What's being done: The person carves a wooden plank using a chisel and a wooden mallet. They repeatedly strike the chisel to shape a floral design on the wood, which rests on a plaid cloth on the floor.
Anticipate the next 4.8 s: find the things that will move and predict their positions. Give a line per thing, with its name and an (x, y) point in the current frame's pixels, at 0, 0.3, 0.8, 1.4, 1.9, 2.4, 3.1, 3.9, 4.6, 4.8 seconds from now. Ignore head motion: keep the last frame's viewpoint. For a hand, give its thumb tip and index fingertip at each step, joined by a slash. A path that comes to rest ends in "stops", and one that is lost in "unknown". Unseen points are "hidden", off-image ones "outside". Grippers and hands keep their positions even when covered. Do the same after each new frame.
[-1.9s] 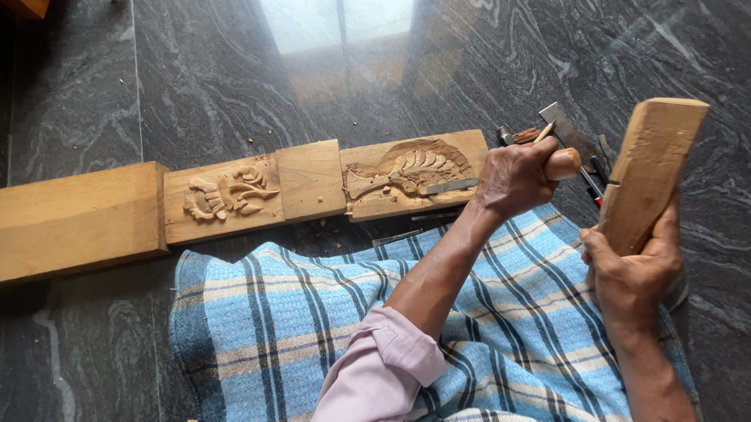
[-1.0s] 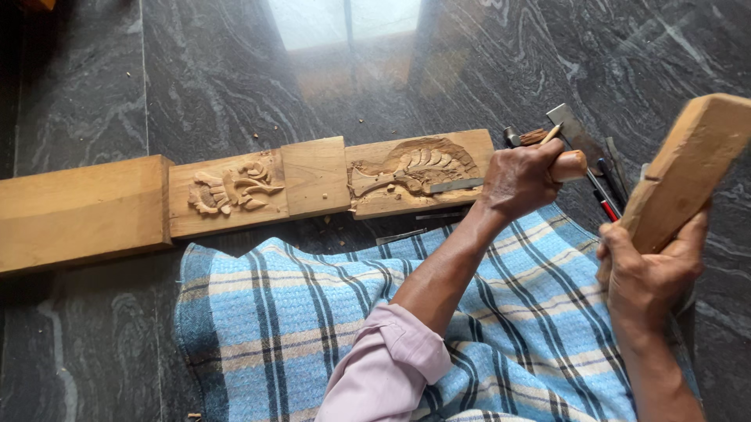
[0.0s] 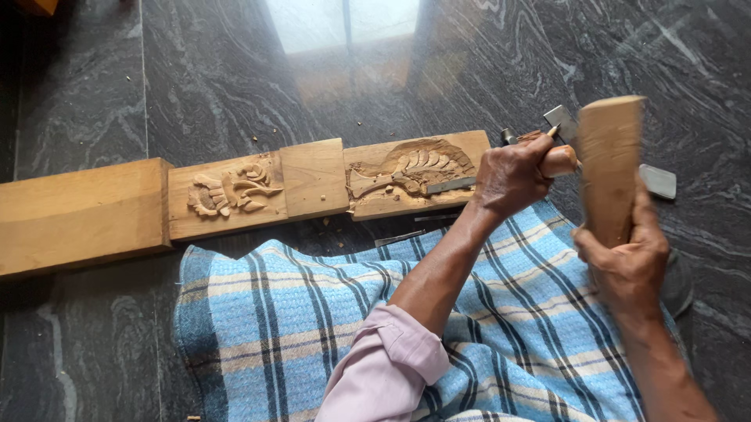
wooden block mallet: (610, 172) (613, 164) (599, 162) (621, 155) (688, 176) (688, 175) (619, 163) (625, 149) (646, 114) (610, 113)
wooden-handled flat chisel: (505, 175) (502, 170) (501, 170) (492, 164) (544, 191) (512, 181) (510, 171) (509, 167) (501, 158) (501, 156)
left hand: (548, 167)/(552, 154) (548, 162)/(547, 150) (545, 155)/(542, 145) (553, 153)/(527, 142) (594, 203)/(596, 192) (563, 178)/(558, 170) (558, 162)/(555, 154) (550, 157)/(552, 145) (542, 143)/(542, 132) (543, 139)/(542, 128)
right hand: (583, 226)/(635, 168) (585, 221)/(636, 170) (594, 218)/(618, 188) (587, 215)/(646, 157) (628, 210)/(659, 195) (630, 210)/(659, 191) (594, 220)/(648, 163) (589, 213)/(648, 160) (597, 177)/(646, 132) (601, 176)/(644, 107)

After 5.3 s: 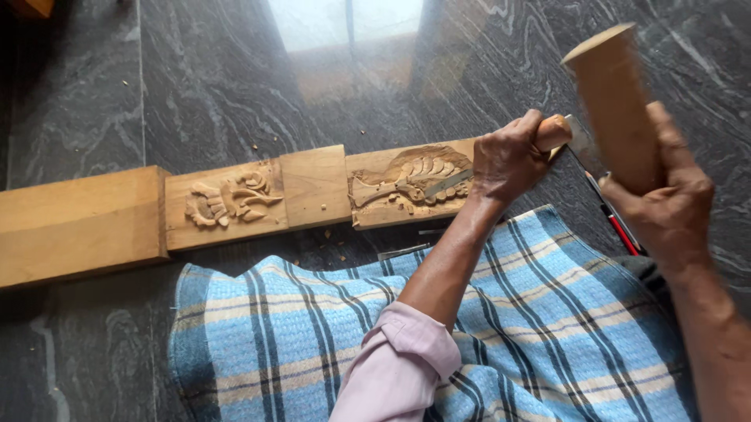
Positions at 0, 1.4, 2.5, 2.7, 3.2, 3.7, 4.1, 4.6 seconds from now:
wooden block mallet: (617, 111) (654, 166) (685, 153) (677, 157) (673, 154) (673, 149) (619, 151) (610, 139)
wooden-handled flat chisel: (501, 161) (515, 170) (515, 170) (518, 170) (513, 168) (513, 167) (511, 162) (505, 160)
left hand: (567, 134)/(544, 128) (569, 159)/(566, 150) (569, 161)/(565, 152) (578, 157)/(572, 151) (566, 155)/(562, 147) (561, 154)/(559, 144) (559, 153)/(557, 141) (571, 144)/(552, 132)
right hand: (607, 174)/(656, 102) (618, 199)/(634, 189) (626, 208)/(688, 165) (621, 203)/(667, 170) (618, 204)/(667, 165) (609, 204)/(644, 178) (600, 207)/(644, 154) (606, 187)/(642, 147)

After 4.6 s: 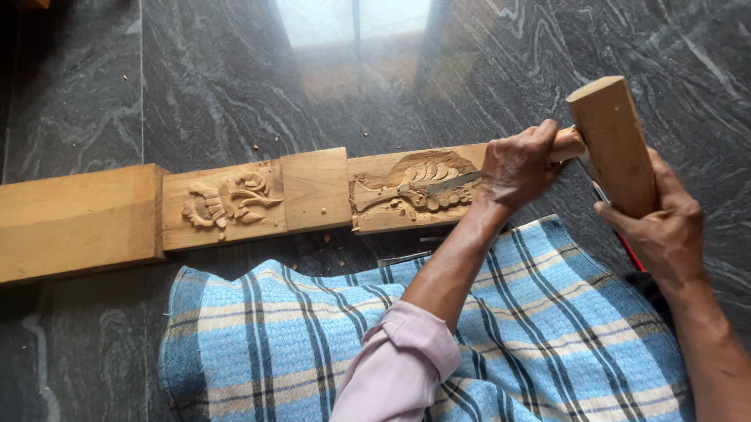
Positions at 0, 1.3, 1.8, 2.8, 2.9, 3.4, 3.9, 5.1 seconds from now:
wooden block mallet: (614, 148) (586, 74) (654, 170) (675, 163) (677, 160) (677, 151) (692, 109) (607, 34)
wooden-handled flat chisel: (507, 165) (491, 142) (484, 114) (503, 163) (501, 159) (501, 151) (499, 142) (485, 128)
left hand: (574, 151)/(555, 138) (526, 96)/(517, 92) (527, 72)/(529, 72) (563, 140)/(555, 126) (559, 133)/(549, 118) (549, 118)/(542, 109) (547, 108)/(536, 97) (513, 82)/(505, 68)
right hand: (609, 195)/(646, 156) (603, 132)/(636, 54) (612, 210)/(630, 197) (630, 199)/(645, 191) (630, 198)/(647, 189) (625, 194)/(645, 182) (630, 165)/(666, 154) (583, 89)/(616, 34)

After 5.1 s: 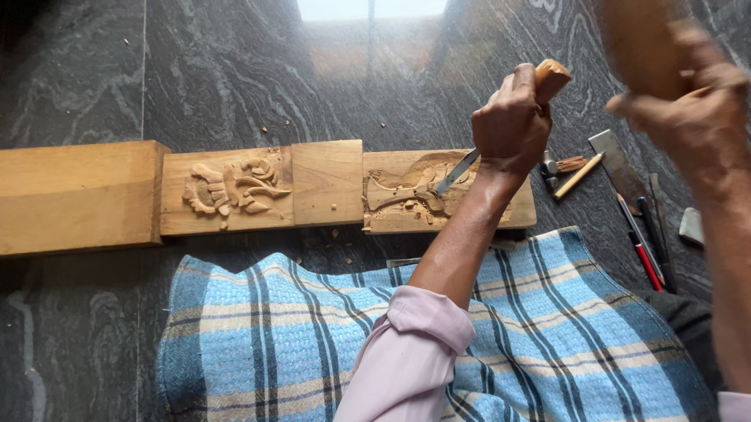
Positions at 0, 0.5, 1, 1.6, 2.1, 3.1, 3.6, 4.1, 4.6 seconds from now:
wooden block mallet: (645, 45) (689, 87) (700, 130) (696, 85) (644, 42) (680, 250) (683, 245) (679, 232) (604, 242)
wooden-handled flat chisel: (505, 131) (543, 157) (523, 156) (515, 144) (498, 130) (610, 302) (596, 191) (600, 178) (429, 207)
left hand: (539, 86)/(532, 71) (611, 110)/(590, 97) (573, 110)/(560, 97) (562, 106)/(557, 86) (539, 92)/(538, 75) (611, 210)/(616, 206) (508, 88)/(492, 81) (495, 70)/(490, 73) (418, 123)/(416, 109)
right hand: (612, 100)/(655, 46) (632, 156)/(679, 114) (635, 188)/(680, 153) (631, 154)/(677, 110) (615, 95)/(655, 28) (600, 232)/(610, 223) (591, 227)/(600, 220) (594, 223)/(603, 216) (547, 243)/(556, 218)

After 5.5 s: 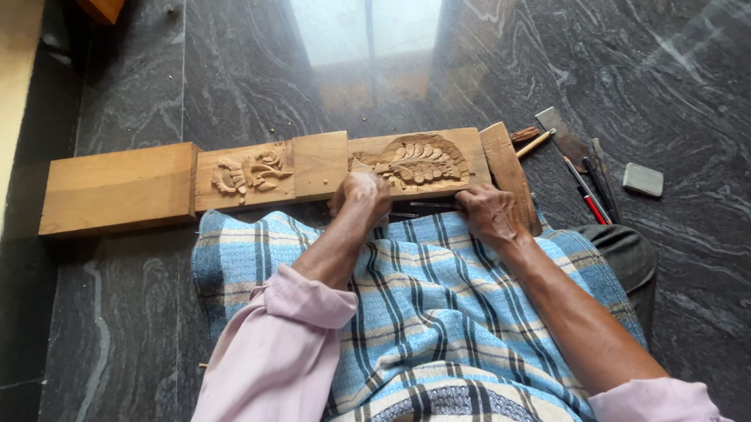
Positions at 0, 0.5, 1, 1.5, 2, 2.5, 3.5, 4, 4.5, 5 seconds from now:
wooden block mallet: (508, 172) (508, 172) (508, 172) (508, 172) (508, 172) (508, 163) (517, 140) (456, 5) (383, 78) (384, 92)
small dark metal chisel: (405, 216) (409, 215) (369, 138) (361, 142) (379, 162) (381, 161) (384, 162) stops
left hand: (378, 205)/(368, 203) (414, 218)/(403, 223) (372, 128)/(374, 129) (367, 146)/(362, 140) (382, 156)/(379, 156) (381, 152)/(378, 155) (390, 155)/(388, 156) stops
right hand: (455, 202)/(463, 204) (472, 199)/(478, 189) (477, 181)/(485, 171) (447, 180)/(475, 166) (495, 188)/(523, 158) (498, 203)/(518, 176) (496, 178)/(515, 163) (457, 82)/(473, 29) (410, 109)/(401, 73) (415, 127)/(400, 83)

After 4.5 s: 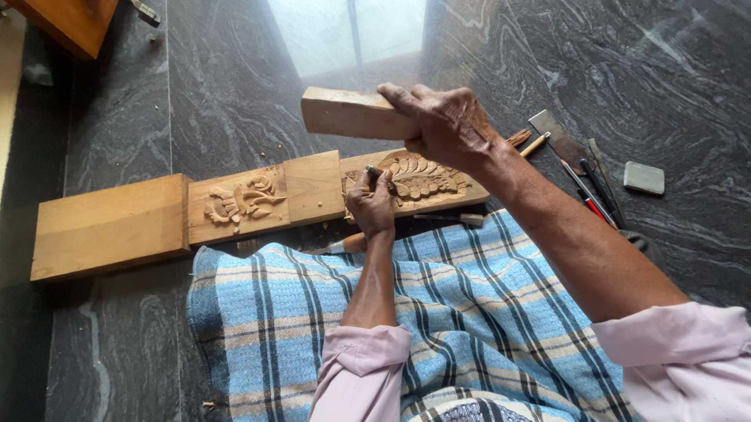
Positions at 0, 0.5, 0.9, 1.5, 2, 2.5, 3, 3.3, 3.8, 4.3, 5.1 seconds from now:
wooden block mallet: (364, 116) (368, 129) (362, 140) (345, 136) (345, 152) (348, 154) (340, 105) (346, 142) (345, 151) (346, 94) (336, 131)
right hand: (398, 125)/(386, 90) (406, 142)/(387, 99) (399, 136)/(382, 112) (392, 134)/(369, 108) (391, 132)/(373, 120) (396, 130)/(374, 119) (410, 117)/(386, 72) (401, 125)/(381, 108) (401, 124)/(378, 111) (419, 95)/(394, 64) (396, 120)/(374, 100)

